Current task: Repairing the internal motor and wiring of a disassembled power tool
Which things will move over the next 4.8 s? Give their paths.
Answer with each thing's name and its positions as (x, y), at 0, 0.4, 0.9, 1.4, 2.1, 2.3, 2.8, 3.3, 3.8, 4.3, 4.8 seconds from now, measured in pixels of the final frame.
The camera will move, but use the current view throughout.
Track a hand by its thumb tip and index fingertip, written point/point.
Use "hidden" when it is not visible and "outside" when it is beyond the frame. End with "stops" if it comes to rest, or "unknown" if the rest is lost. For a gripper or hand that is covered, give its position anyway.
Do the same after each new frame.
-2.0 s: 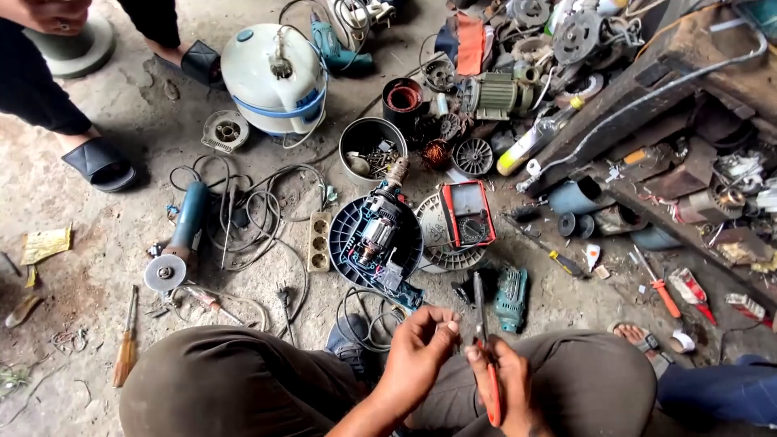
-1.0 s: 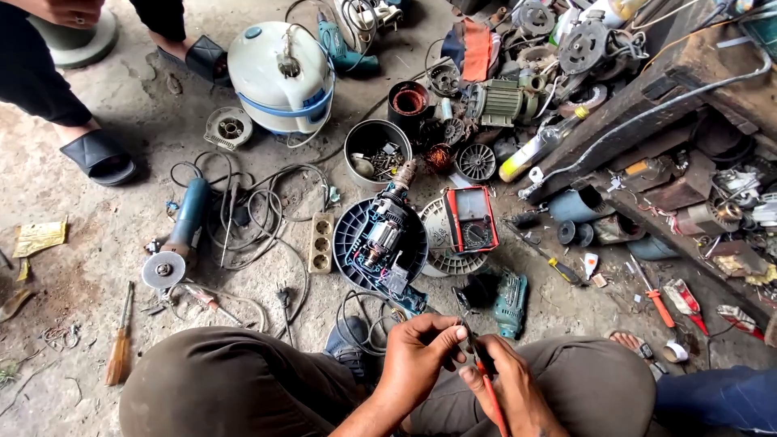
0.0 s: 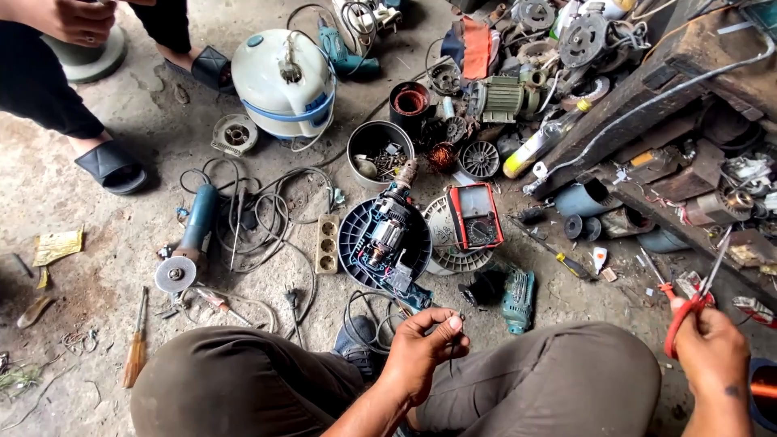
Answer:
short thin black wire: (454, 340) (460, 329) (446, 322) (422, 281) (438, 276) (441, 277) (441, 280) (434, 281) stops
opened teal electric drill: (388, 233) (388, 233) (388, 233) (388, 233) (383, 230) (383, 227) (383, 227) (384, 229) (389, 233) (356, 222) (396, 227)
left hand: (455, 321)/(457, 320) (460, 323)/(462, 324) (437, 312)/(442, 310) (384, 303)/(386, 294) (388, 285)/(400, 294) (416, 299)/(385, 271) (409, 292)/(388, 264) (412, 295)/(388, 268) (405, 301)/(385, 273) (359, 288)/(344, 262) (407, 296)/(387, 265)
right hand: (681, 304)/(682, 333) (716, 338)/(705, 336) (448, 336)/(447, 317) (409, 285)/(414, 277) (422, 285)/(420, 281) (424, 280)/(422, 277) (425, 292)/(422, 284) (422, 293)/(417, 288) (417, 295)/(410, 293) (388, 280)/(384, 281) (452, 274)/(438, 273)

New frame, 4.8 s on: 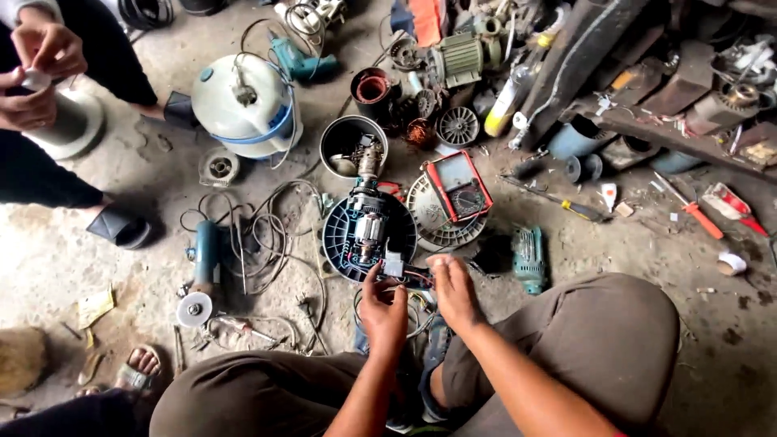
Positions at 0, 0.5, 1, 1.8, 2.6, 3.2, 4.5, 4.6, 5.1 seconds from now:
short thin black wire: (421, 272) (409, 286) (407, 288) (407, 286) (401, 284) (401, 285) (428, 276) (428, 279) (424, 274)
left hand: (401, 291)/(377, 265) (403, 290)/(386, 270) (405, 292)/(388, 271) (405, 289)/(386, 279) (406, 287)/(398, 281) (405, 287)/(397, 281) (403, 285)/(388, 279) (401, 281)/(384, 272) (403, 290)/(388, 265)
right hand: (439, 262)/(427, 263) (415, 291)/(409, 280) (409, 291)/(409, 290) (406, 288)/(406, 287) (401, 287)/(401, 289) (402, 287)/(400, 288) (424, 282)/(421, 278) (422, 283)/(419, 279) (418, 281)/(412, 280)

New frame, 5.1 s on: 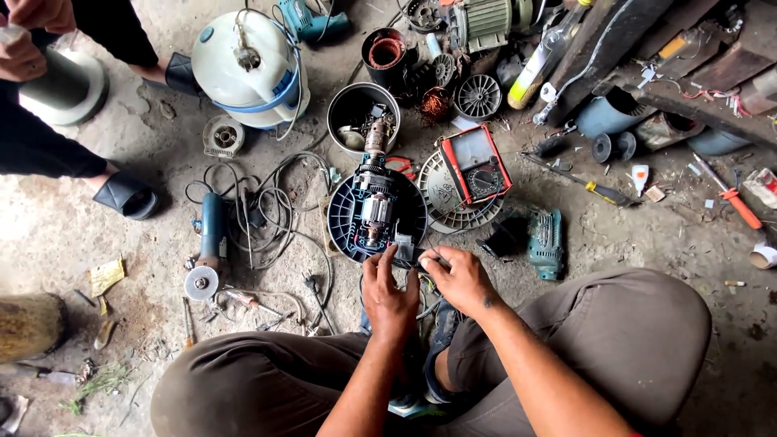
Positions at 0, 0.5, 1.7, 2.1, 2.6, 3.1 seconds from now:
short thin black wire: (435, 256) (434, 259) (425, 261) (415, 264) (430, 266) (446, 269)
left hand: (413, 272)/(397, 247) (410, 269)/(391, 245) (407, 266)/(390, 251) (408, 267)/(392, 253) (410, 270)/(397, 254) (418, 274)/(410, 267)
right hand: (429, 263)/(422, 262) (429, 268)/(420, 264) (424, 266)/(415, 264) (420, 268)/(411, 265) (415, 270)/(411, 261) (439, 277)/(435, 266)

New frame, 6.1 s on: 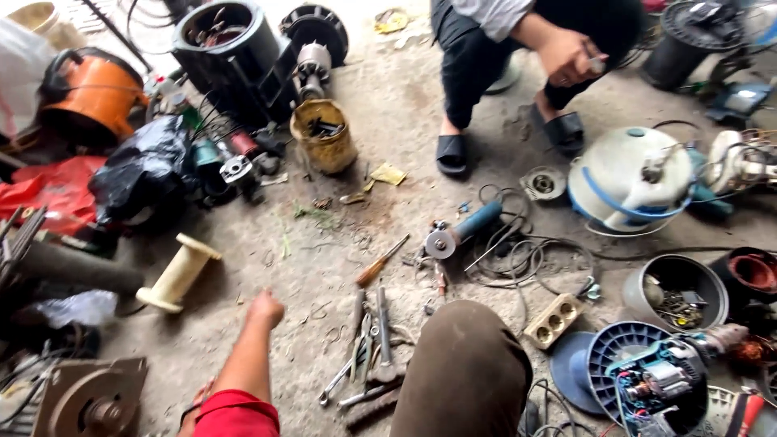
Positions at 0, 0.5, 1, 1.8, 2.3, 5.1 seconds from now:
opened teal electric drill: hidden hidden hidden (686, 371) (704, 382) hidden
left hand: (275, 300)/(273, 285) (458, 188)/(446, 160) (298, 325)/(300, 311) (645, 436)/(701, 428) outside (308, 242)/(280, 233)

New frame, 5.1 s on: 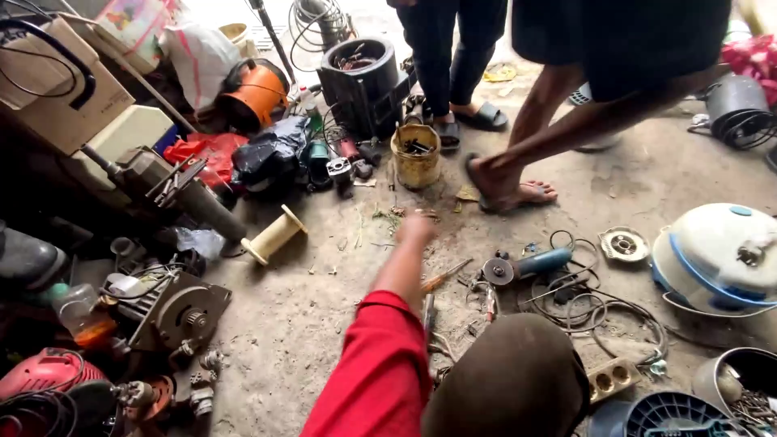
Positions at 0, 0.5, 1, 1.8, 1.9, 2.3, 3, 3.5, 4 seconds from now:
left hand: (430, 226)/(411, 210) (386, 259)/(374, 239) (414, 270)/(402, 246) outside outside outside outside outside outside

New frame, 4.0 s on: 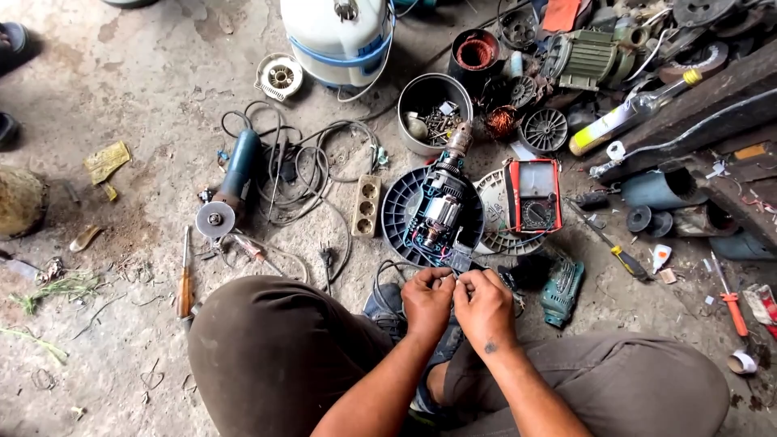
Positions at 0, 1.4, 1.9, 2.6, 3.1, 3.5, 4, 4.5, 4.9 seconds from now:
right hand: (459, 285)/(460, 286) (458, 284)/(456, 277) (478, 285)/(489, 270) (473, 278)/(466, 271) (475, 285)/(471, 274) (466, 279)/(461, 275) (462, 278)/(460, 277) (505, 281)/(499, 271) (489, 277)/(483, 277)

